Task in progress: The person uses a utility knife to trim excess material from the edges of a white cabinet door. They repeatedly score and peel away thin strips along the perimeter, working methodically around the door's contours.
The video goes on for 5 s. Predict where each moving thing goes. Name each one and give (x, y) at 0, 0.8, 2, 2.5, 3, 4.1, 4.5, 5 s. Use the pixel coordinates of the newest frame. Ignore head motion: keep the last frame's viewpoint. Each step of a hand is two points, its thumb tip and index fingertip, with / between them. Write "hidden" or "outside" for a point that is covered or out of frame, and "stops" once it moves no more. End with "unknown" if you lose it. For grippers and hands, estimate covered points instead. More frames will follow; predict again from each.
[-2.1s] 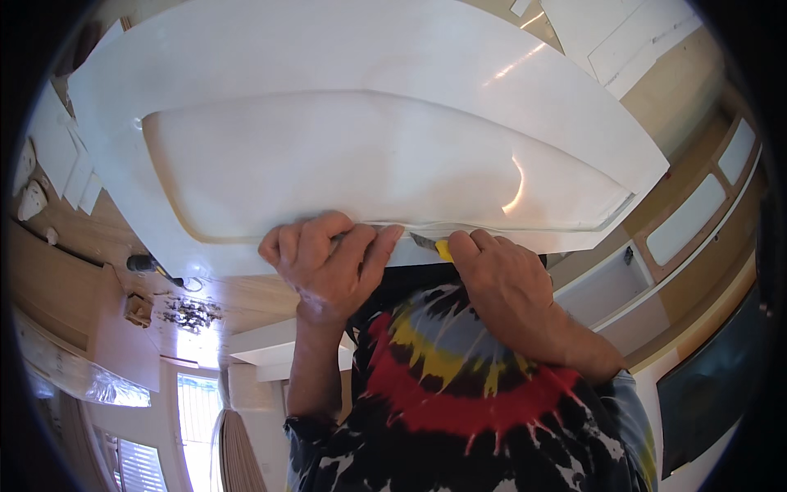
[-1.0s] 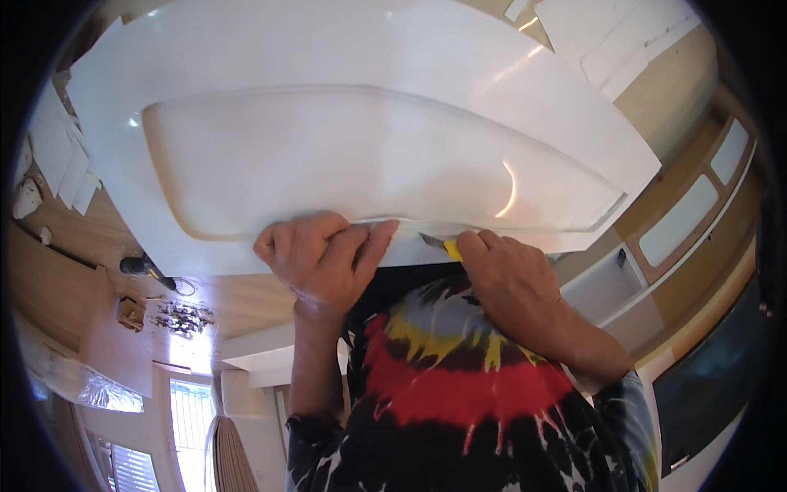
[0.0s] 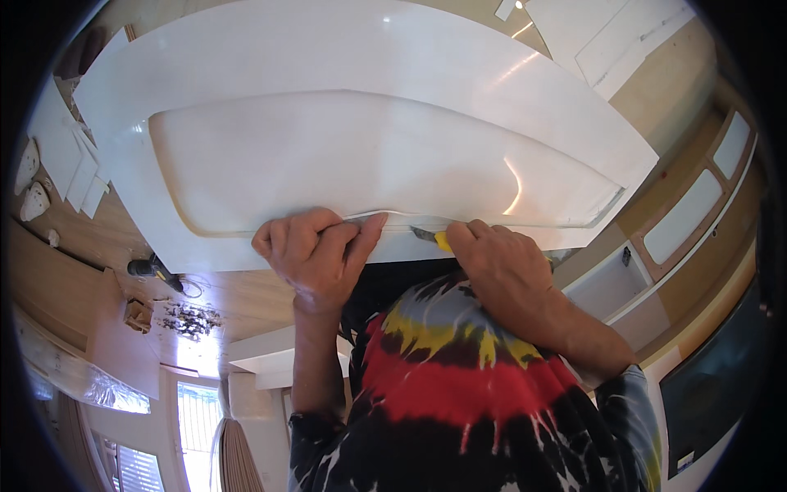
yellow utility knife: (443, 241) (450, 242) (462, 242) (465, 237) (470, 235) (489, 233) stops
white cabinet door: (371, 140) (381, 142) (393, 147) (395, 143) (399, 142) (404, 135) (408, 135) (411, 143)
thin white trim strip: (385, 212) (382, 209) (374, 210) (376, 204) (371, 200) stops
left hand: (373, 220)/(354, 231) (368, 218)/(351, 233) (367, 216)/(347, 233) (362, 214)/(346, 231) (357, 210)/(343, 229) (361, 206)/(341, 225) stops
right hand: (471, 260)/(468, 246) (477, 256)/(475, 246) (488, 257)/(486, 249) (491, 253)/(489, 243) (499, 254)/(495, 242) (510, 252)/(508, 241) (516, 255)/(513, 243) (517, 248)/(514, 239)

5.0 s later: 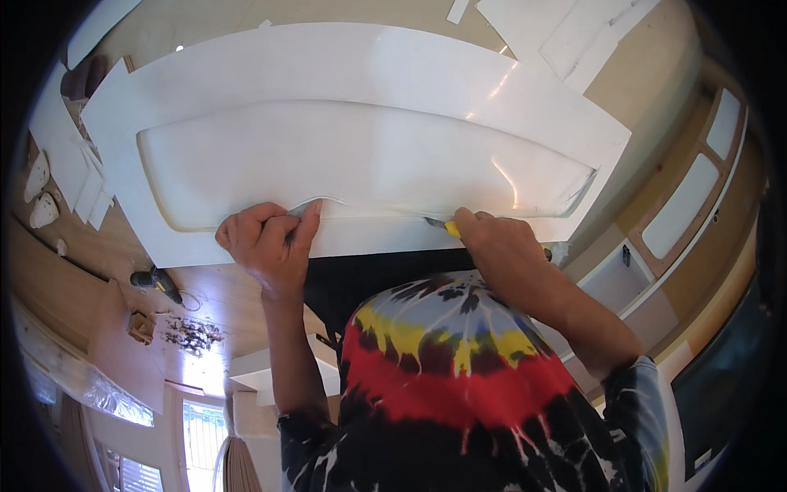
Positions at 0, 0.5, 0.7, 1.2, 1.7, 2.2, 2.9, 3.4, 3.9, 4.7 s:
yellow utility knife: (453, 228) (450, 226) (452, 217) (483, 189) (394, 177) (353, 197) (332, 226) (500, 174) (508, 151) (555, 183)
white cabinet door: (360, 145) (364, 143) (375, 138) (397, 129) (406, 114) (377, 119) (326, 136) (390, 131) (422, 120) (419, 101)
thin white trim strip: (323, 198) (321, 196) (325, 203) (373, 177) (351, 167) (227, 194) (246, 212) (358, 184) (383, 152) (368, 132)
left hand: (315, 205)/(296, 223) (307, 202)/(293, 218) (311, 208)/(298, 210) (368, 201)/(362, 186) (367, 186)/(362, 163) (240, 213)/(219, 195) (248, 235)/(234, 213) (349, 205)/(342, 190) (381, 163)/(363, 152) (369, 142)/(351, 129)
right hand: (480, 240)/(476, 231) (473, 238)/(472, 230) (461, 221)/(471, 217) (470, 198)/(478, 192) (398, 191)/(393, 179) (355, 210)/(350, 191) (323, 240)/(321, 218) (482, 176)/(483, 171) (504, 142)/(487, 146) (551, 170)/(545, 170)

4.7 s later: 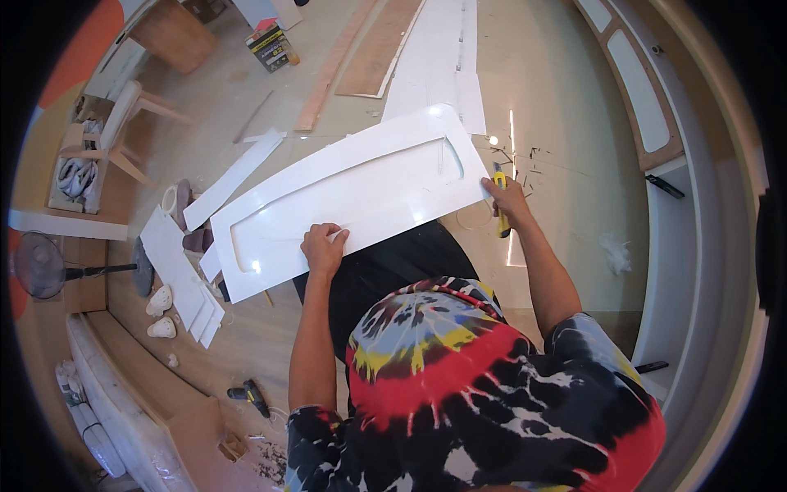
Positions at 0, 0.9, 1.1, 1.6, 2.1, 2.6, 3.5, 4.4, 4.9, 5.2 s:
yellow utility knife: (500, 188) (484, 192) (481, 179) (485, 171) (383, 236) (371, 255) (373, 249) (375, 249) stops
white cabinet door: (354, 197) (332, 202) (333, 200) (341, 211) (328, 221) (323, 230) stops
thin white trim strip: (343, 228) (329, 227) (331, 227) (338, 241) (353, 249) stops
left hand: (346, 233)/(336, 231) (333, 230)/(327, 232) (334, 230)/(329, 233) (329, 239)/(330, 231) (336, 253)/(339, 248) (336, 260)/(341, 250) (337, 256)/(340, 247) (342, 252)/(347, 243) stops
right hand: (481, 181)/(488, 189) (463, 206)/(485, 194) (460, 203)/(485, 183) (469, 173)/(477, 174) (380, 241)/(384, 235) (373, 260)/(372, 247) (380, 250)/(381, 243) (393, 247)/(385, 240) stops

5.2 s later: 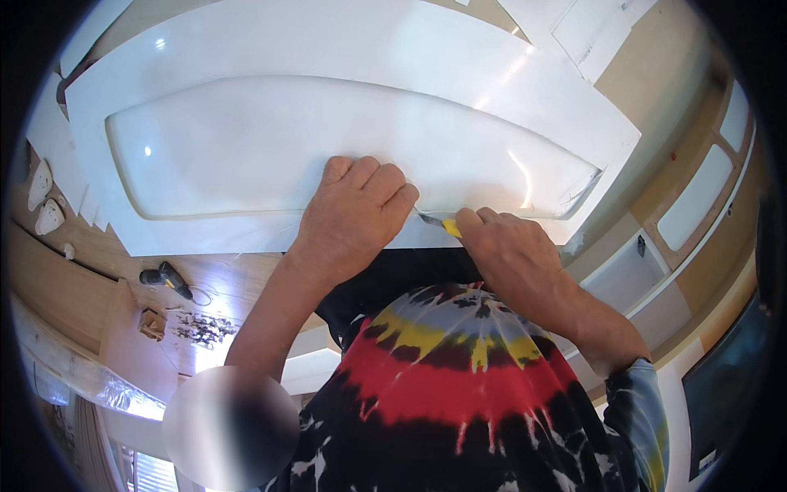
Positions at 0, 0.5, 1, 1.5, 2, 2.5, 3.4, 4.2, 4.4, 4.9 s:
yellow utility knife: (453, 228) (442, 221) (448, 220) (454, 219) (461, 217) (458, 219) (464, 219) (453, 258) (445, 254) (431, 251)
white cabinet door: (342, 130) (347, 130) (347, 129) (355, 129) (359, 124) (366, 129) (385, 132) (378, 136) (378, 137) (385, 141)
thin white trim strip: (417, 208) (414, 202) (415, 203) (415, 199) (418, 191) (422, 194) (442, 203) (422, 206) (417, 205) (407, 204)
left hand: (390, 206)/(406, 194) (391, 201)/(408, 189) (386, 198)/(405, 187) (384, 192)/(406, 182) (383, 187)/(405, 176) (389, 186)/(408, 174) (413, 218)/(433, 196) (403, 209)/(397, 198) (392, 212)/(395, 199) (375, 209)/(389, 192)
right hand: (481, 242)/(479, 232) (474, 236)/(471, 227) (482, 241)/(478, 227) (488, 242)/(482, 225) (488, 239)/(484, 226) (486, 237)/(484, 226) (485, 231)/(486, 225) (466, 261)/(446, 223) (455, 255)/(434, 214) (430, 262)/(418, 214)

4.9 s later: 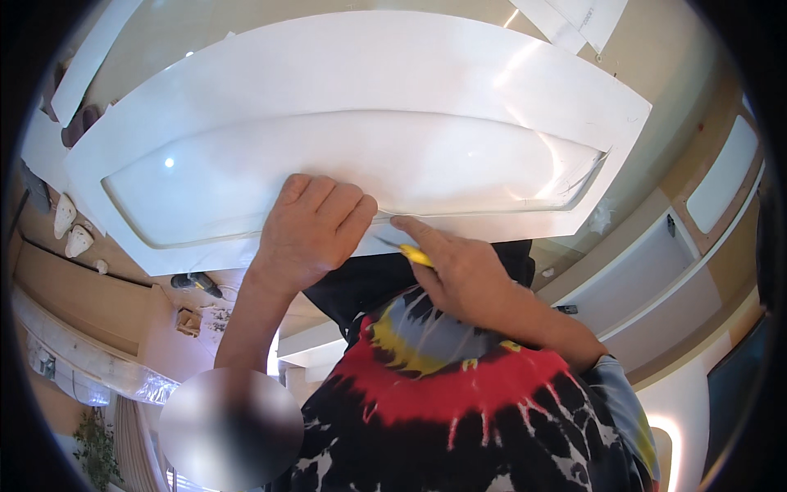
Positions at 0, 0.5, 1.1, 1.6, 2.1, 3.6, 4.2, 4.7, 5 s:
yellow utility knife: (416, 255) (457, 237) (434, 242) (431, 236) (429, 234) (436, 235) (450, 224) stops
white cabinet door: (354, 150) (341, 151) (319, 157) (317, 153) (321, 152) (323, 155) (320, 145) (327, 146) (331, 148)
left hand: (353, 219)/(362, 202) (363, 220)/(369, 209) (373, 220)/(375, 206) (378, 212)/(374, 203) (377, 209)/(370, 202) (381, 211)/(372, 209) (379, 202)/(370, 197) stops
right hand: (417, 266)/(398, 219) (452, 250)/(463, 235) (449, 253)/(454, 244) (458, 251)/(455, 240) (460, 249)/(458, 240) (469, 251)/(464, 240) (480, 246)/(474, 233) (484, 246)/(479, 233) (480, 240)/(476, 231)

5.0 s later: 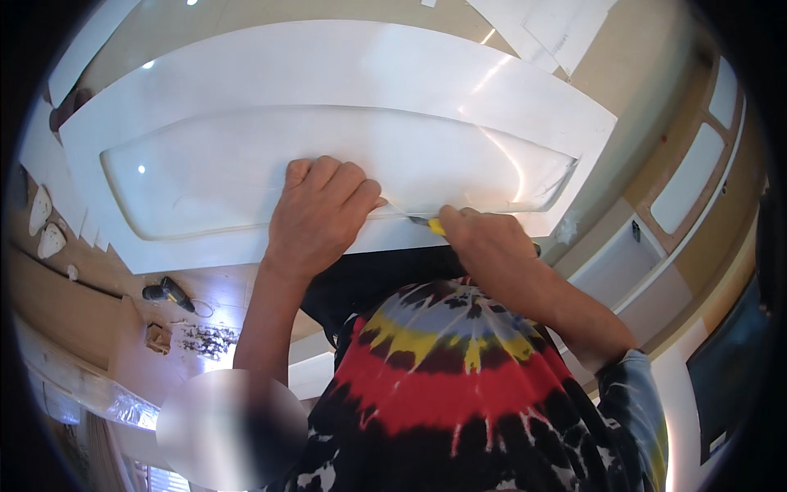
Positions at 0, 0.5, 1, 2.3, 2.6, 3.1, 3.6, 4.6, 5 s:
yellow utility knife: (438, 226) (435, 223) (433, 219) (445, 225) (443, 234) (444, 226) (445, 229) (464, 225) (463, 222)
white cabinet door: (336, 150) (352, 148) (360, 144) (348, 147) (349, 152) (345, 147) (341, 150) (352, 145) (360, 146)
thin white trim strip: (392, 207) (395, 211) (411, 207) (421, 214) (423, 219) (419, 211) (427, 216) (400, 209) (401, 210)
left hand: (379, 203)/(370, 195) (378, 216)/(386, 200) (389, 211)/(401, 206) (394, 219)/(398, 206) (396, 221)/(400, 209) (391, 217)/(396, 206) (399, 214)/(401, 205) (385, 216)/(378, 213) (388, 216)/(374, 220)
right hand: (467, 242)/(464, 233) (463, 237)/(461, 228) (442, 231)/(456, 226) (467, 244)/(465, 237) (468, 245)/(464, 235) (474, 244)/(470, 235) (476, 245)/(473, 234) (462, 235)/(479, 231) (462, 231)/(478, 225)

